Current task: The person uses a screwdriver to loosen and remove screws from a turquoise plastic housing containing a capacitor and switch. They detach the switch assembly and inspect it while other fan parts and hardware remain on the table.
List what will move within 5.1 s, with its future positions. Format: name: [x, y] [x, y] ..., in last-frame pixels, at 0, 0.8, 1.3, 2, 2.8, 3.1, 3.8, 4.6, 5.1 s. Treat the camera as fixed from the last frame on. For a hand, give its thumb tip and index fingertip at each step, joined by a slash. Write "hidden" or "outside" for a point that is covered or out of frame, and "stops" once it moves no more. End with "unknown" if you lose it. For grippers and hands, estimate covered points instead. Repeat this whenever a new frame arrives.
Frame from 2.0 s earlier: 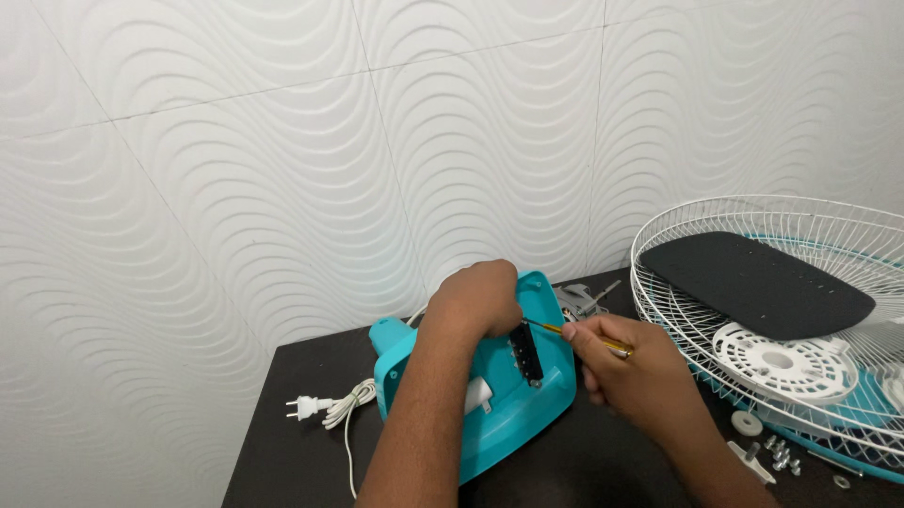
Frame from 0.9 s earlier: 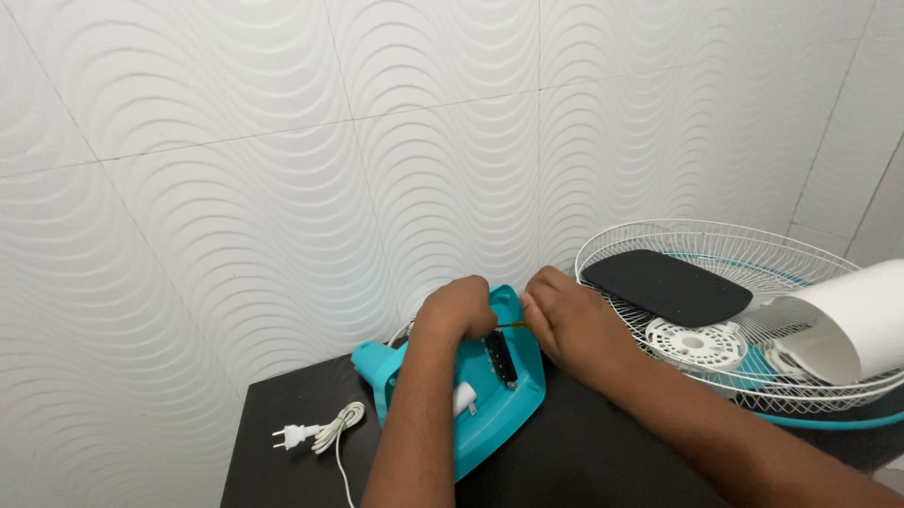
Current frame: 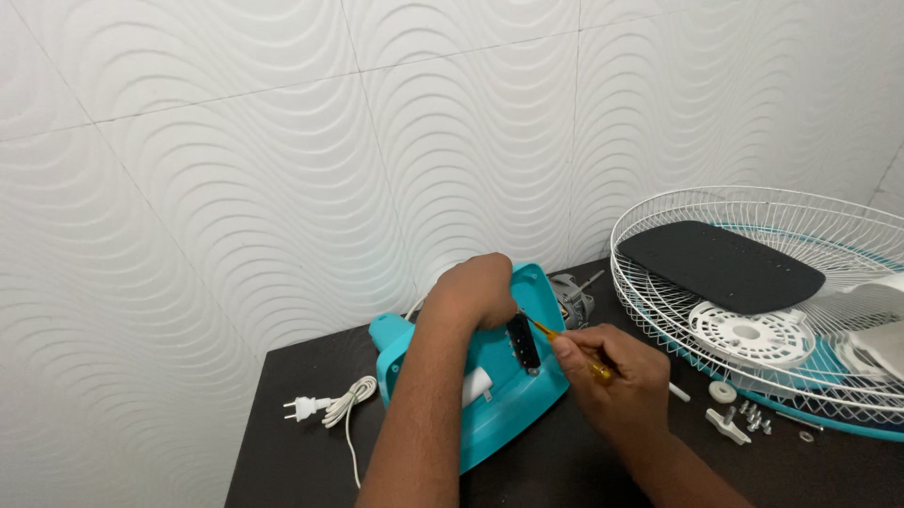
yellow-handled screwdriver: [568, 347] [572, 347] [580, 339] [575, 329] [582, 311] [575, 322] [584, 321] [584, 326] [586, 332]
left hand: [499, 311]/[496, 291] [495, 307]/[497, 286] [514, 306]/[499, 286] [502, 304]/[496, 284] [498, 306]/[520, 263] [506, 313]/[528, 296] [516, 319]/[528, 309] stops
right hand: [560, 345]/[566, 341] [561, 345]/[551, 330] [569, 335]/[582, 319] [572, 335]/[586, 319] [603, 323]/[633, 292] [588, 334]/[607, 304] [601, 330]/[634, 314] stops

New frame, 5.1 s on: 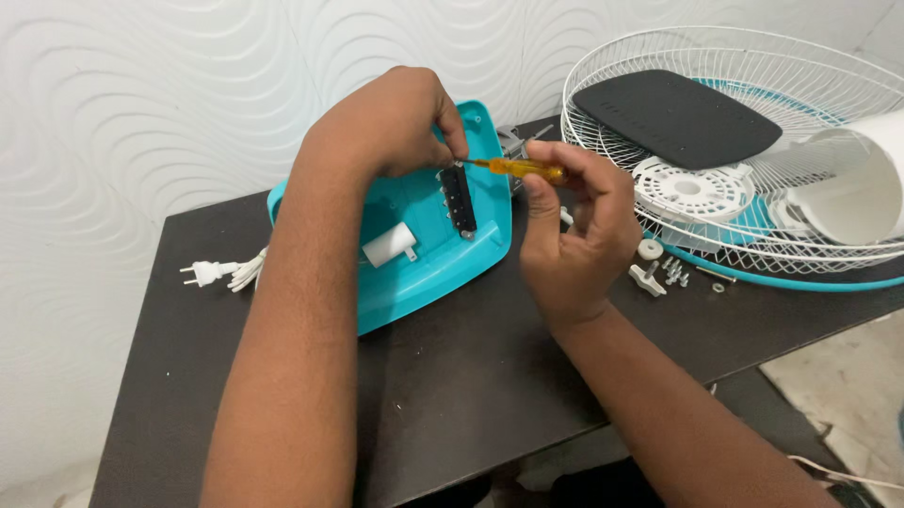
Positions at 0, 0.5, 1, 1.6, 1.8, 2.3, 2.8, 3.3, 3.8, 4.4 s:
turquoise plastic fan base housing: [395, 219] [404, 227] [405, 232] stops
left hand: [444, 167]/[460, 155] [437, 168]/[458, 158] [445, 174]/[464, 165] [445, 172]/[466, 163] [443, 173]/[465, 166] [449, 177]/[461, 170] stops
right hand: [529, 168]/[562, 142] [535, 174]/[566, 151] [512, 185]/[540, 144] [520, 186]/[559, 148] [528, 186]/[570, 155] [533, 184]/[566, 155] [528, 176]/[567, 130] [524, 174]/[555, 141] [500, 189]/[533, 157] [519, 184]/[553, 142]

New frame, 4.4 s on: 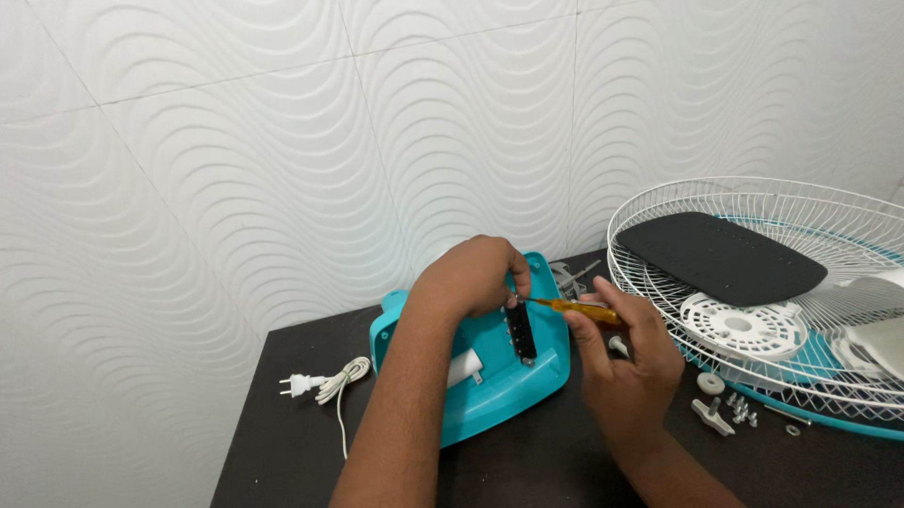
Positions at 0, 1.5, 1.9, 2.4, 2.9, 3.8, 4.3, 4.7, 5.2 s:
yellow-handled screwdriver: [572, 306] [568, 312] [582, 325] [558, 342] [567, 340] [584, 337] outside hidden hidden
turquoise plastic fan base housing: [472, 350] [467, 353] [467, 350] [464, 354] [457, 345] [451, 346] [435, 351] [445, 354] [446, 362]
small metal screw: [518, 298] [518, 300] [516, 298] [547, 263] [535, 307] [543, 320] [812, 469] [790, 450] [759, 428]
left hand: [507, 310]/[516, 301] [508, 309]/[518, 300] [507, 308]/[520, 299] [540, 270]/[544, 262] [535, 317]/[535, 301] [533, 337]/[541, 320] [559, 346]/[561, 332] [550, 329]/[551, 319] [553, 328]/[543, 311]
right hand: [573, 317]/[601, 284] [566, 321]/[589, 296] [576, 315]/[584, 291] [551, 337]/[555, 305] [566, 312]/[555, 324] [547, 329]/[544, 325] [851, 477]/[837, 461] [790, 455]/[801, 443] [766, 439]/[772, 434]

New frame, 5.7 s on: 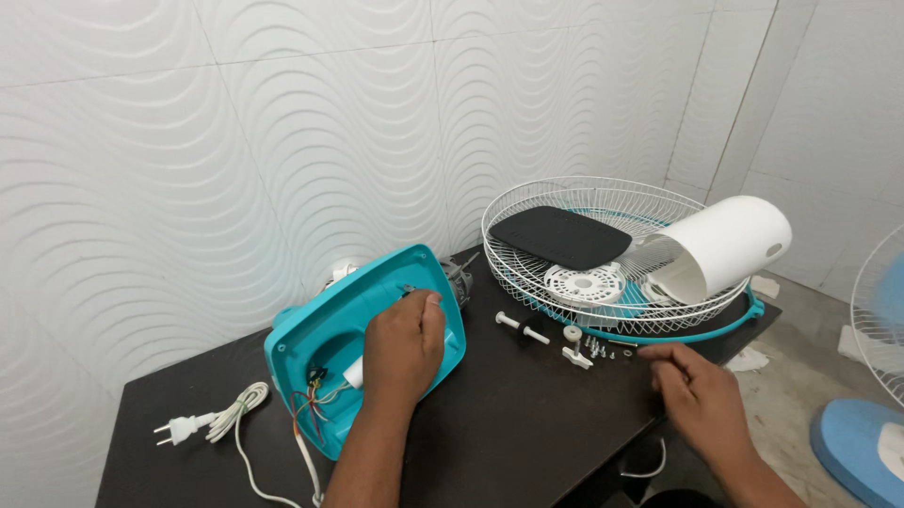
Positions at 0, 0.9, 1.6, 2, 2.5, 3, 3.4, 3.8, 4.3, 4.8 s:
yellow-handled screwdriver: hidden hidden [498, 370] [470, 401] [474, 360] [461, 366] stops
left hand: [430, 298]/[434, 297] [378, 314]/[371, 272] [395, 329]/[414, 282] [416, 336]/[416, 286] [415, 334]/[417, 286] [418, 326]/[414, 283] [417, 324]/[414, 287] [418, 322]/[419, 289] [418, 323]/[423, 305] [419, 330]/[425, 308]
right hand: [662, 367]/[645, 355] [510, 370]/[508, 384] [516, 367]/[505, 366] [476, 411]/[489, 405] [477, 361]/[466, 352] [467, 363]/[457, 360] [471, 362]/[462, 359] [472, 357]/[468, 364] [476, 356]/[471, 357] [462, 369]/[483, 382]

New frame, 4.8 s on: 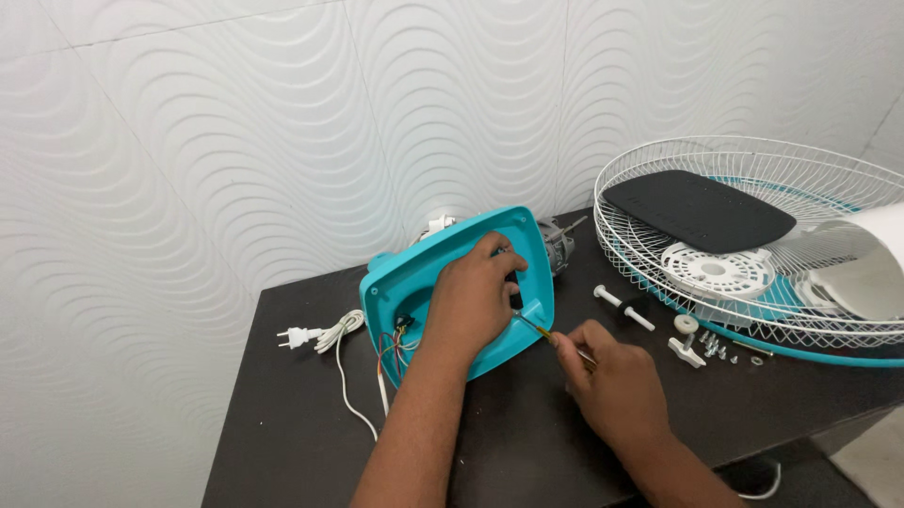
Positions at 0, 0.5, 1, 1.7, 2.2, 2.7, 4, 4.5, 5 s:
right hand: [554, 340]/[574, 358] [557, 337]/[556, 347] [548, 344]/[549, 328] [560, 342]/[563, 350] [552, 347]/[549, 330] [556, 347]/[561, 317] [545, 339]/[553, 337] [553, 343]/[558, 344] [544, 346]/[550, 334]

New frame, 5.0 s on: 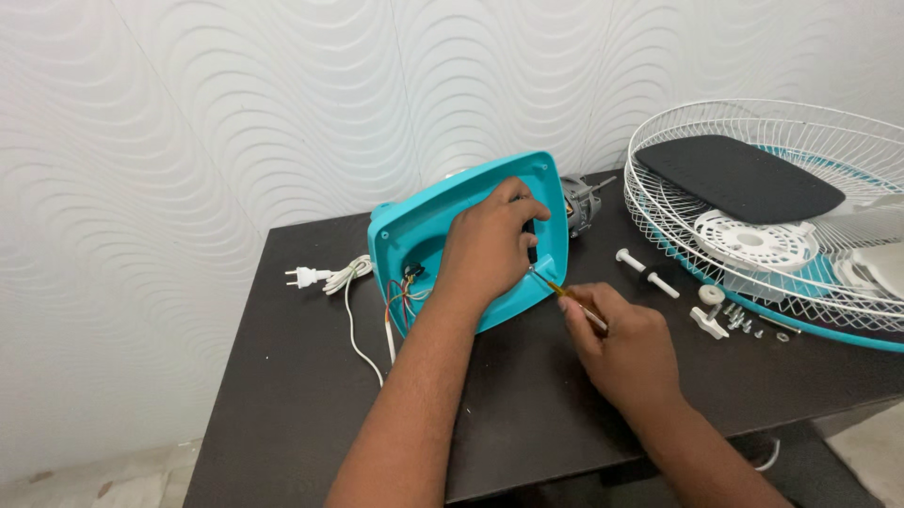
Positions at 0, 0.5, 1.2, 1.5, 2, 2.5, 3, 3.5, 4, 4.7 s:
yellow-handled screwdriver: [571, 299] [570, 299] [572, 297] [577, 304] [573, 299] [572, 300] [569, 300] [571, 299] [573, 299] [557, 313]

